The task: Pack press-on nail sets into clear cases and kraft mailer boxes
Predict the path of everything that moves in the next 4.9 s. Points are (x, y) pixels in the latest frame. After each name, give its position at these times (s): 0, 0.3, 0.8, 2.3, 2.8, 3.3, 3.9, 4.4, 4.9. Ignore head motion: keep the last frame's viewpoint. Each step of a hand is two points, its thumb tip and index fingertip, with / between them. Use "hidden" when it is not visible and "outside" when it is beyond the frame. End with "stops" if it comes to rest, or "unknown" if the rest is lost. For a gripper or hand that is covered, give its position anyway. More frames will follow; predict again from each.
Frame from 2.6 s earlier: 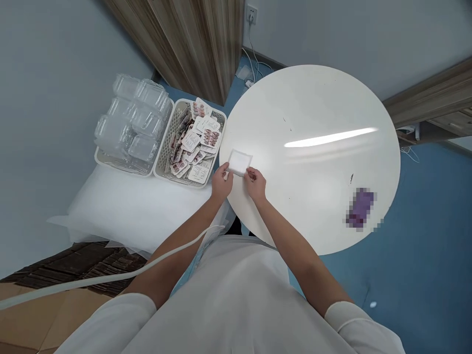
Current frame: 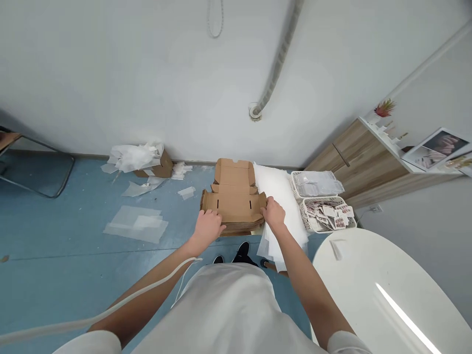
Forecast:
kraft mailer box: (234, 196) (233, 195) (235, 193) (357, 294) outside (367, 351) (361, 342) (361, 341) (361, 345)
left hand: (225, 225)/(218, 225) (238, 225)/(231, 222) (234, 213)/(232, 219) (317, 281)/(309, 258) (357, 328)/(359, 320) (344, 316)/(349, 300) (327, 319)/(334, 327) (333, 328)/(352, 326) (332, 333)/(361, 332)
right hand: (265, 210)/(267, 203) (264, 206)/(262, 203) (264, 204)/(265, 198) outside/(404, 343) outside outside outside outside unknown

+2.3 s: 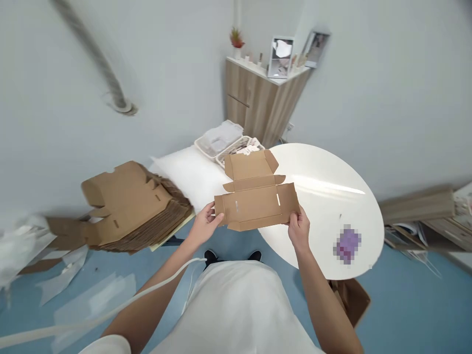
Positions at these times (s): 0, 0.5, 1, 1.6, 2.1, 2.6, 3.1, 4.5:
kraft mailer box: (255, 197) (303, 215) (296, 220) (293, 218) (294, 217) (294, 219) (289, 220) (283, 219)
left hand: (222, 212)/(219, 201) (277, 214)/(280, 208) (276, 213)/(276, 201) (270, 224)/(276, 224) (275, 226)/(285, 214) (277, 228)/(291, 212) (265, 221)/(268, 202) (266, 215)/(267, 210)
right hand: (294, 213)/(292, 200) (332, 240)/(322, 238) (313, 248)/(322, 240) (315, 228)/(321, 228) (316, 218)/(313, 217) unknown

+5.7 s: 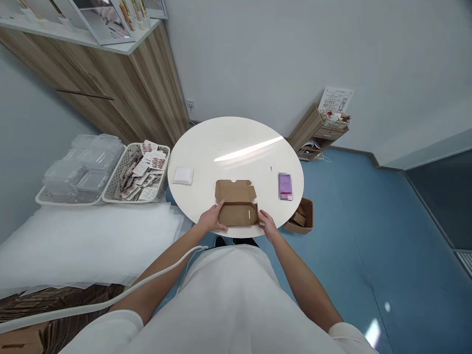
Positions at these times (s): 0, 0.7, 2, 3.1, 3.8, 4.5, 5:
white foam-wrapped nail case: (183, 175) (183, 175) (183, 175) (184, 179) (224, 192) (246, 195) (246, 193)
kraft mailer box: (237, 206) (245, 204) (244, 190) (244, 186) stops
left hand: (227, 230)/(224, 200) (239, 229)/(233, 200) (232, 216)/(226, 203) (181, 185)/(179, 180) (217, 198)/(212, 193) (240, 205)/(239, 196) (236, 193)/(231, 188)
right hand: (260, 213)/(260, 209) (261, 214)/(259, 214) (258, 206)/(262, 198) (189, 182)/(194, 178) (232, 198)/(233, 193) (253, 205)/(247, 198) (259, 193)/(261, 184)

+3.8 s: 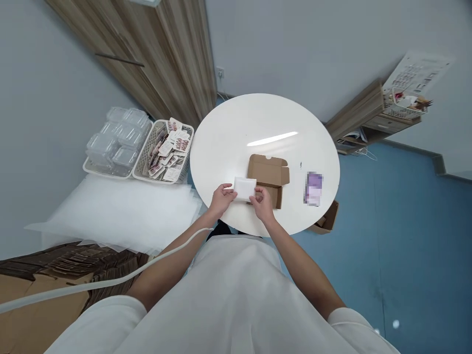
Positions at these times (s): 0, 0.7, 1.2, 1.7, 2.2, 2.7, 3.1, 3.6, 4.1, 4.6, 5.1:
white foam-wrapped nail case: (244, 189) (267, 195) (269, 194) (269, 194) hidden hidden hidden hidden hidden hidden hidden
kraft mailer box: (268, 183) (268, 183) (268, 183) (267, 179) (264, 192) (259, 198) (258, 197) (258, 198) (253, 196) stops
left hand: (236, 193)/(231, 186) (258, 202)/(259, 192) (256, 190)/(252, 183) (245, 167)/(255, 173) (249, 181)/(253, 187) (251, 203)/(243, 197) (246, 209)/(243, 196) (240, 218)/(244, 196) (233, 200)/(236, 186) (234, 198)/(236, 189) (232, 200)/(232, 192)
right hand: (251, 197)/(254, 190) (273, 205)/(268, 196) (282, 194)/(286, 184) (297, 175)/(284, 173) (294, 190)/(282, 188) (278, 207)/(281, 201) (278, 216)/(284, 205) (270, 223)/(278, 207) (270, 205)/(266, 210) (271, 204)/(265, 208) (265, 211)/(266, 202)

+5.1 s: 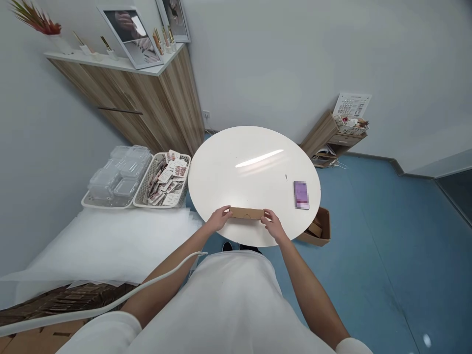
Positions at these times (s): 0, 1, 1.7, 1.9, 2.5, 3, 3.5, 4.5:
kraft mailer box: (247, 213) (252, 225) (269, 238) (284, 240) (328, 225) (328, 225) hidden hidden
left hand: (232, 214)/(231, 208) (246, 228)/(239, 217) (274, 224)/(266, 218) (306, 225)/(297, 218) (362, 228)/(349, 220) (306, 219)/(296, 216) (238, 229)/(232, 225) (157, 247)/(154, 240)
right hand: (263, 219)/(262, 212) (270, 228)/(271, 220) (297, 229)/(296, 229) (324, 232)/(323, 230) (370, 238)/(373, 236) (331, 227)/(328, 220) (262, 225)/(256, 219) (183, 230)/(177, 225)

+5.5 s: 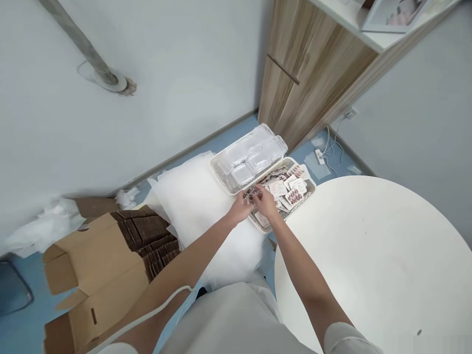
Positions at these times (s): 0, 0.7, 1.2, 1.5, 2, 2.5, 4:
press-on nail card: (251, 196) (255, 205) (263, 286) outside outside outside outside
right hand: (255, 196)/(253, 185) (263, 203)/(262, 198) (266, 305)/(277, 279) outside outside outside outside

